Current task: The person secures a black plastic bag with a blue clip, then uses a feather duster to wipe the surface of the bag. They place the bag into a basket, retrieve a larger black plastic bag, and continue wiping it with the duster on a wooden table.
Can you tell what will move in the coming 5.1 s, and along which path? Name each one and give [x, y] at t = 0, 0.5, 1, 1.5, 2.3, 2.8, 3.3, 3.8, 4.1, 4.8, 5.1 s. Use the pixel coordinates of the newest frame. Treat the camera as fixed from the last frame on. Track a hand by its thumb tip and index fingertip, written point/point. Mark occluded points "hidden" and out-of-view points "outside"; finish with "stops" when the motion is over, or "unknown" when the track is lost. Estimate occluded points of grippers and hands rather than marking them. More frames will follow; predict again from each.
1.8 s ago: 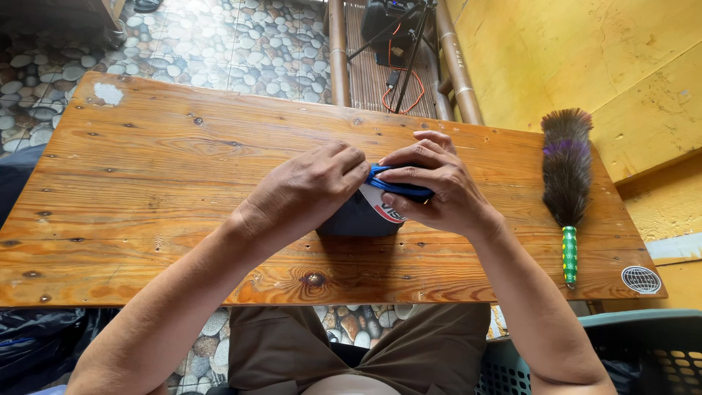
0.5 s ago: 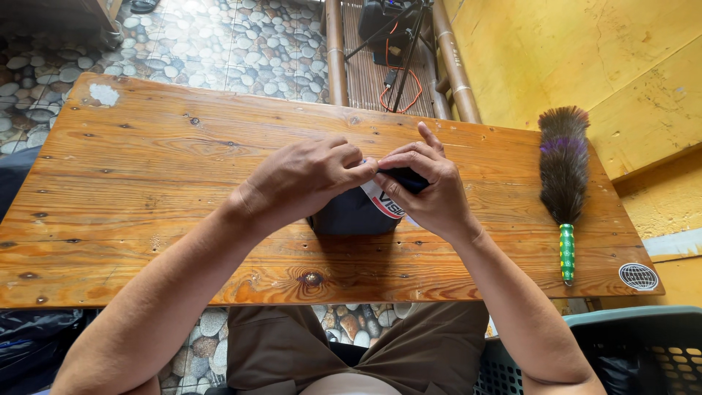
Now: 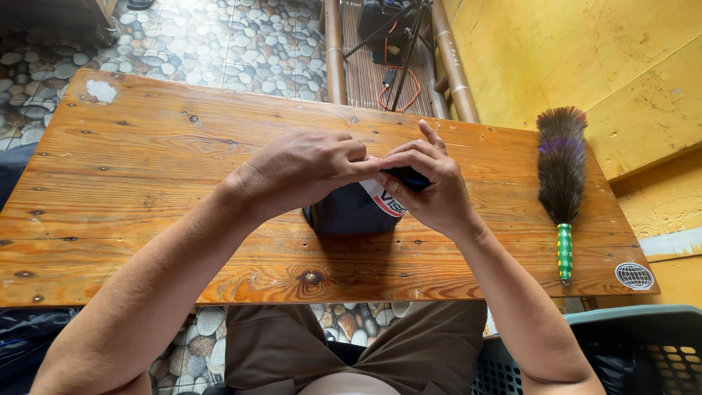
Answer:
black pouch with blue zipper: [358, 204] [356, 204] [368, 192] [356, 162] [372, 210] [372, 202] [371, 201] [370, 200] [373, 200] [369, 201] [376, 203]
left hand: [350, 166]/[366, 178] [343, 156]/[352, 175] [369, 195]/[364, 159] [402, 239]/[378, 178] [386, 214]/[370, 198] [389, 215]/[375, 202] [386, 216]/[373, 204] [385, 214]/[376, 197] [361, 213]/[376, 198] [390, 206]/[375, 206] [382, 221]/[378, 208]
right hand: [379, 177]/[381, 169] [378, 178]/[379, 168] [383, 169]/[384, 142] [370, 184]/[375, 149] [403, 191]/[400, 181] [397, 207]/[389, 190] [396, 192]/[403, 192] [395, 197]/[396, 188] [399, 196]/[404, 196] [390, 195]/[399, 193] [402, 185]/[409, 188]

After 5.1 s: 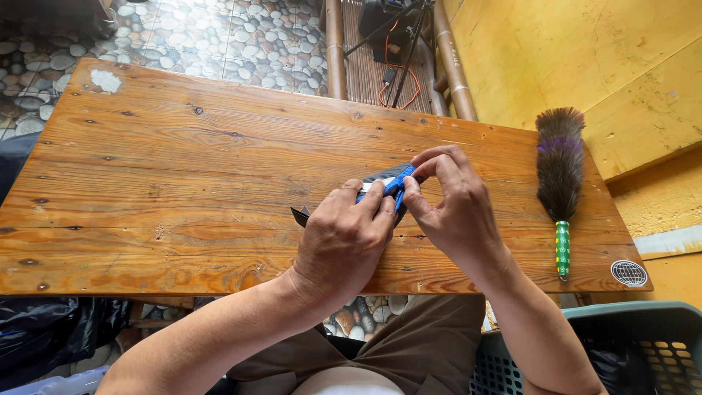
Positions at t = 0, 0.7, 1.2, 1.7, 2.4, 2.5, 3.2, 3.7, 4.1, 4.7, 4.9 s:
black pouch with blue zipper: [384, 195] [389, 194] [394, 194] [396, 196] [401, 201] [401, 201] [399, 208] [400, 211] [403, 214] stops
left hand: [390, 213]/[387, 201] [391, 216]/[390, 199] [396, 226]/[386, 205] [404, 217]/[392, 196] [399, 239]/[379, 207] [403, 239]/[374, 209] [399, 216]/[390, 204] [401, 223]/[389, 212] [409, 218]/[398, 219] [408, 215]/[392, 223] [402, 213]/[388, 218]
right hand: [410, 179]/[417, 181] [416, 177]/[420, 178] [413, 181]/[420, 184] [416, 183]/[422, 182] [411, 207]/[405, 182] [410, 210]/[405, 184] [407, 211]/[399, 188] [406, 214]/[402, 196] [407, 214]/[405, 202] stops

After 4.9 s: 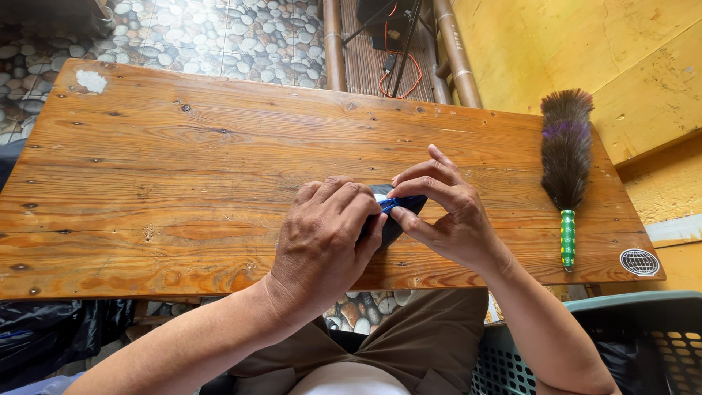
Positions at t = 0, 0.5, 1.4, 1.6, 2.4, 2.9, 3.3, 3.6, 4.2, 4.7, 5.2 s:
black pouch with blue zipper: [386, 214] [387, 216] [382, 216] [380, 217] [364, 224] [359, 226] stops
left hand: [384, 210]/[370, 216] [381, 207]/[369, 212] [378, 205]/[368, 216] [376, 211]/[370, 206] [372, 226]/[358, 221] [362, 243]/[342, 217] [353, 237]/[336, 235] [351, 230]/[332, 235] [344, 222]/[322, 180] [347, 222]/[345, 214] [356, 230]/[349, 223]
right hand: [393, 209]/[392, 201] [407, 204]/[395, 192] [391, 202]/[399, 216] [388, 205]/[389, 216] [372, 211]/[375, 222] [378, 202]/[386, 218] [376, 201]/[386, 216] [379, 199]/[386, 216] stops

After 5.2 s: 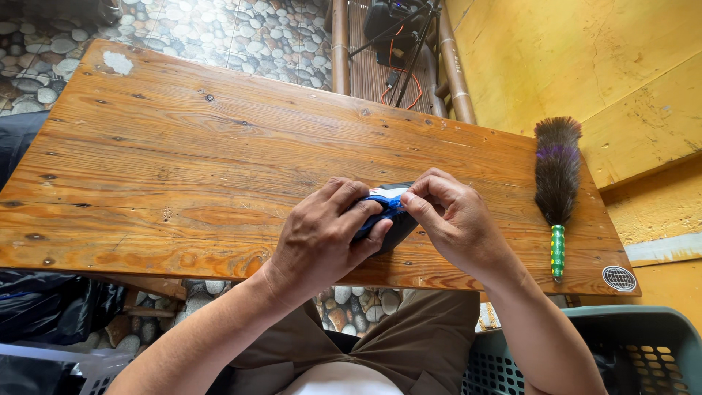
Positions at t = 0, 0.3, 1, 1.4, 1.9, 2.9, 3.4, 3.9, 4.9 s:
black pouch with blue zipper: [384, 219] [385, 223] [378, 230] [381, 226] [392, 171] [405, 169] [411, 166] [426, 164] [438, 152]
left hand: [388, 218]/[380, 211] [384, 216]/[380, 212] [376, 224]/[361, 176] [393, 195]/[377, 167] [381, 133]/[358, 140] [391, 116]/[381, 135] [416, 138]/[381, 150] [421, 148]/[397, 149] [419, 180]/[417, 149]
right hand: [407, 193]/[407, 210] [398, 197]/[398, 213] [364, 206]/[364, 222] [390, 230]/[388, 183] [432, 153]/[423, 145] [465, 133]/[434, 152] [457, 141]/[439, 165] [473, 134]/[451, 160] [469, 138]/[462, 133]

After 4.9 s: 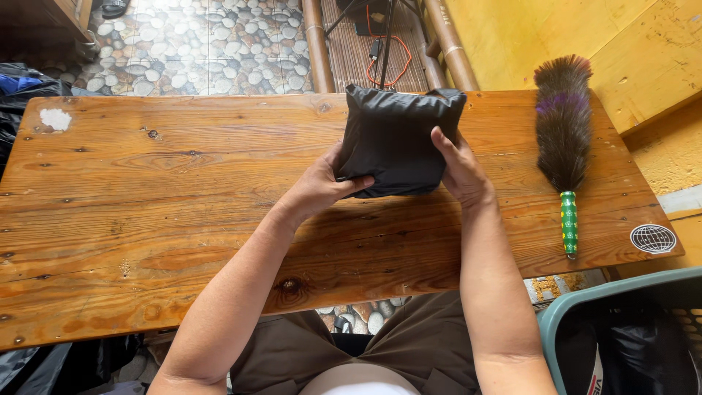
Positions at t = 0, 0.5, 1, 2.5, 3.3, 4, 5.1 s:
black pouch with blue zipper: [397, 143] [361, 159] [364, 157] [366, 159] [363, 154] [350, 155] [348, 156]
feather duster with green handle: [564, 144] [564, 144] [569, 130] [540, 136] [563, 147] stops
left hand: [378, 180]/[371, 145] [308, 143]/[338, 128] [328, 128]/[295, 111] [324, 134]/[304, 123] [330, 133]/[296, 117] [316, 111]/[310, 123] [312, 106]/[312, 121]
right hand: [429, 119]/[426, 112] [427, 153]/[403, 139] [531, 157]/[564, 140] [555, 188]/[556, 172] [392, 124]/[395, 142] [393, 126]/[390, 124] [386, 124]/[379, 122]

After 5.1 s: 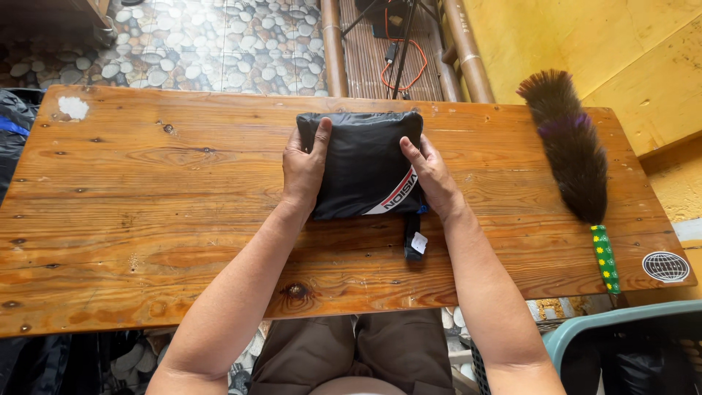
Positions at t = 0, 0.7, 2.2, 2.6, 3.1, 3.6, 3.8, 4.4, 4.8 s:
black pouch with blue zipper: [362, 165] [362, 166] [383, 200] [419, 204] [463, 210] [459, 226] [465, 208] [458, 218] [458, 218]
left hand: [330, 112]/[329, 127] [340, 120]/[328, 124] [341, 155]/[332, 167] [403, 163]/[387, 165] [464, 216]/[434, 183] [434, 256]/[480, 240] [424, 234]/[422, 161] [431, 177]/[414, 181] [434, 178]/[417, 186]
right hand: [403, 135]/[395, 132] [403, 136]/[395, 128] [422, 199]/[455, 154] [454, 182]/[462, 167] [498, 194]/[513, 169] [502, 205]/[484, 217] [506, 199]/[494, 200] [493, 220]/[497, 208] [494, 219]/[498, 207]

